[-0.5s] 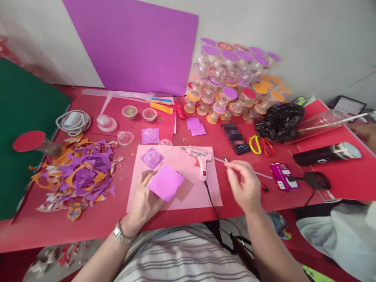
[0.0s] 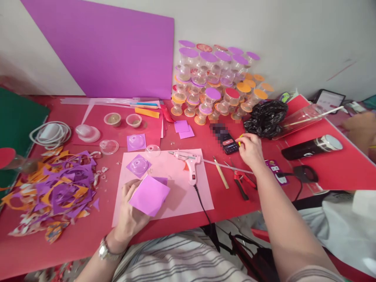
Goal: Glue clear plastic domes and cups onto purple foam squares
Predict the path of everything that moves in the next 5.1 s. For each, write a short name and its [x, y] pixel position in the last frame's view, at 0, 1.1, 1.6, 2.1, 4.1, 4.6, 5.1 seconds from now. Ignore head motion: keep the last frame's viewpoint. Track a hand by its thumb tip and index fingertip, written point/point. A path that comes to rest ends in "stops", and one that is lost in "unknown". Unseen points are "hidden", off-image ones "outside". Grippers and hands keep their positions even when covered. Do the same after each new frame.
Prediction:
clear plastic hourglass with purple foam squares: [150, 196] [135, 188] [111, 180] [102, 148] [119, 165] [122, 167] [122, 168]
red and black handled scissors: [241, 183] [245, 185] [249, 199] [190, 205] [147, 175] stops
left hand: [155, 201]/[147, 183] [147, 200]/[138, 186] [112, 186]/[120, 178] [101, 148]/[114, 152] [127, 173]/[115, 153] [127, 165]/[122, 153] [122, 167]/[122, 154]
right hand: [241, 145]/[235, 143] [242, 187]/[248, 179] [248, 200]/[251, 190] [210, 193]/[197, 177] [144, 189]/[145, 184] stops

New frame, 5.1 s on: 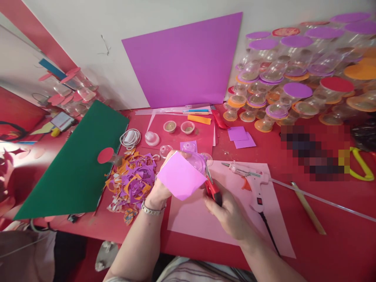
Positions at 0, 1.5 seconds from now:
left hand: [185, 174]/[182, 158] [196, 178]/[183, 154]

